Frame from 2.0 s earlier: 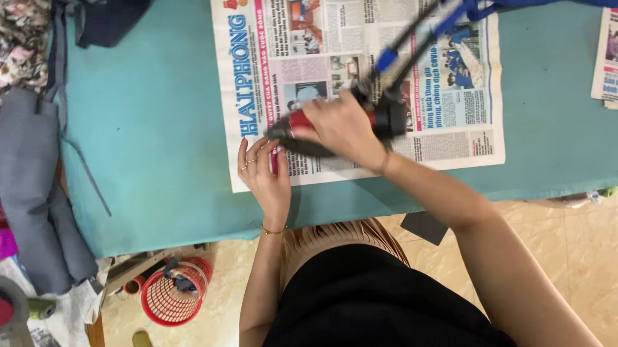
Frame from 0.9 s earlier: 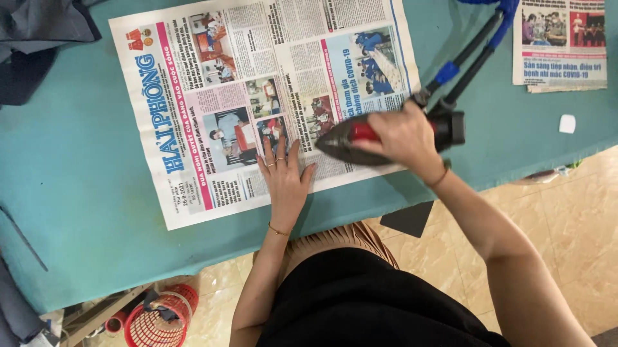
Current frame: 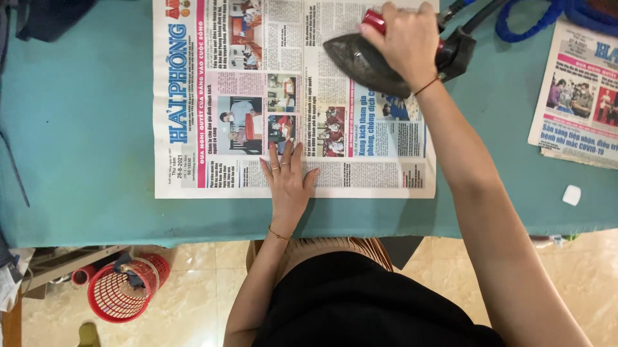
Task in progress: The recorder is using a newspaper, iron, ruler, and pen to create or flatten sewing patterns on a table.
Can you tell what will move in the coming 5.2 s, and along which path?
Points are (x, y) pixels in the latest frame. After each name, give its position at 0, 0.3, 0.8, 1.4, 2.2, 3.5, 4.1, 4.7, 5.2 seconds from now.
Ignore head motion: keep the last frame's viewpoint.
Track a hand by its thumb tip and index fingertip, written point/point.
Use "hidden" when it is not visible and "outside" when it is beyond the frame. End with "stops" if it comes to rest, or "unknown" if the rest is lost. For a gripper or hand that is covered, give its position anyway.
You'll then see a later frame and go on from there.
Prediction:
steam iron with red handle: (391, 56) (368, 43) (359, 39) (327, 95) (344, 44) (368, 165) (353, 169) (277, 110) (228, 89)
left hand: (317, 169)/(298, 145) (314, 168)/(295, 147) (307, 171)/(292, 151) (324, 180)/(321, 164) (332, 192)/(332, 168) (252, 193)/(242, 170) (206, 172)/(184, 146) (198, 176)/(172, 153) (192, 178)/(166, 159)
right hand: (363, 27)/(390, 19) (337, 11)/outside (333, 14)/(340, 4) (288, 77)/(319, 66) (311, 15)/outside (338, 166)/(368, 152) (325, 172)/(356, 164) (234, 95)/(272, 85) (171, 68)/(208, 56)

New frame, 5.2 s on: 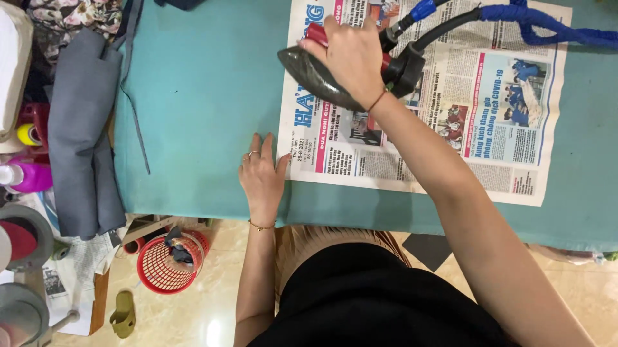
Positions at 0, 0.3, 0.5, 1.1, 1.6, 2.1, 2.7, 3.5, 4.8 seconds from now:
steam iron with red handle: (346, 71) (345, 81) (340, 137) (318, 89) (316, 18) (360, 26) (499, 79) hidden (455, 43)
left hand: (287, 157)/(267, 136) (273, 151)/(256, 133) (259, 143)/(248, 129) (272, 139)/(264, 122) (299, 151)/(283, 121) (298, 146)/(279, 119) (313, 151)/(293, 123) (404, 190)/(402, 159) (401, 185)/(407, 176)
right hand: (298, 45)/(332, 36) (297, 64)/(330, 51) (298, 142)/(329, 119) (273, 76)/(307, 68) outside outside (510, 26)/(533, 41) unknown

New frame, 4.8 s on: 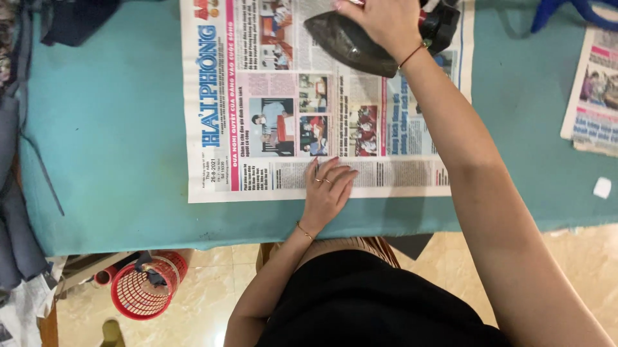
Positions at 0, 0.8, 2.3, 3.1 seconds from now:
steam iron with red handle: (375, 35) (411, 141) (381, 66) (331, 124)
left hand: (350, 182)/(354, 172) (334, 175)/(331, 162) (334, 177)/(306, 155) (217, 181)/(184, 170)
right hand: (337, 13)/(361, 6) (377, 138)/(408, 131) (340, 48)/(362, 25) (290, 132)/(323, 112)

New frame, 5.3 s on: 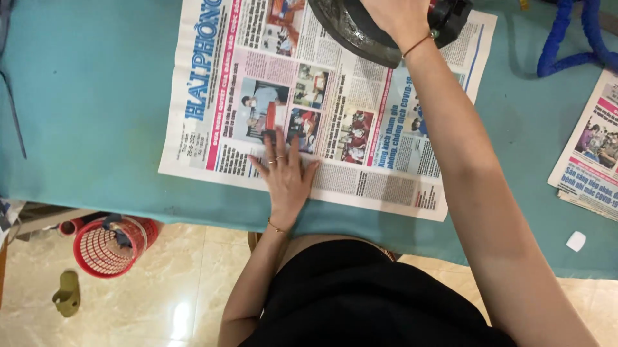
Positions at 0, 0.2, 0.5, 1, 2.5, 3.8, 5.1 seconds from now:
steam iron with red handle: hidden (364, 53) (347, 139) (373, 173) (411, 58) (301, 66) (392, 101)
left hand: (317, 161)/(294, 135) (294, 165)/(268, 140) (262, 161)/(235, 141) (289, 168)/(273, 145) (308, 170)/(299, 144) (270, 169)/(257, 143) (300, 199)/(306, 153)

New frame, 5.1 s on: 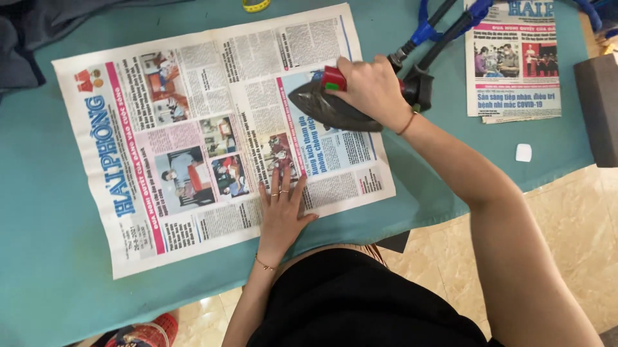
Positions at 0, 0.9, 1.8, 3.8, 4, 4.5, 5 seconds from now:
steam iron with red handle: (355, 98) (527, 60) (540, 55) (504, 48) stops
large Hai Phong newspaper sheet: (227, 137) (227, 137) (235, 130) (221, 64) (223, 84) (223, 114) (216, 122)
left hand: (318, 219)/(303, 176) (324, 225)/(310, 172) (326, 199)/(322, 199) unknown
right hand: (326, 94)/(346, 75) (534, 40)/(552, 29) (563, 95)/(590, 63) (433, 35)/(427, 22) (377, 97)/(370, 83) (370, 133)/(362, 128) (329, 21)/(324, 4)

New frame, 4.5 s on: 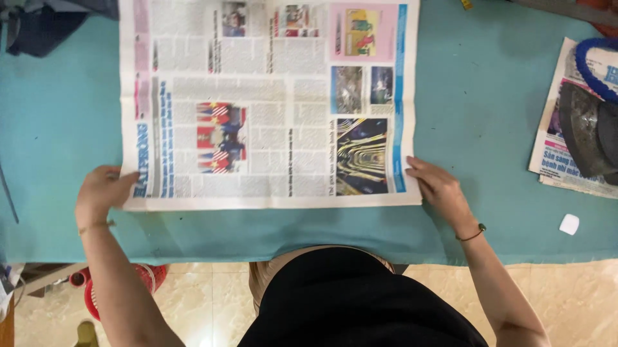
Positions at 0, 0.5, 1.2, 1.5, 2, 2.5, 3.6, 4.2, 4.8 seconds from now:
long clear plastic ruler: hidden hidden outside outside (521, 113) (524, 171) (488, 132) (412, 81) (412, 81)
yellow measuring tape: outside outside outside outside (364, 8) stops
left hand: (138, 175)/(129, 179) (294, 135)/(282, 103) (306, 128)/(294, 98) (306, 128)/(294, 98) (308, 126)/(297, 99) (305, 128)/(293, 100) (452, 208)/(435, 181) (461, 204)/(442, 177) (460, 202)/(440, 175)
right hand: (415, 177)/(409, 169) (413, 44)/(415, 25) outside outside (604, 154)/(603, 161) (617, 217)/(612, 227) (533, 141)/(536, 136) (480, 53)/(483, 39) outside

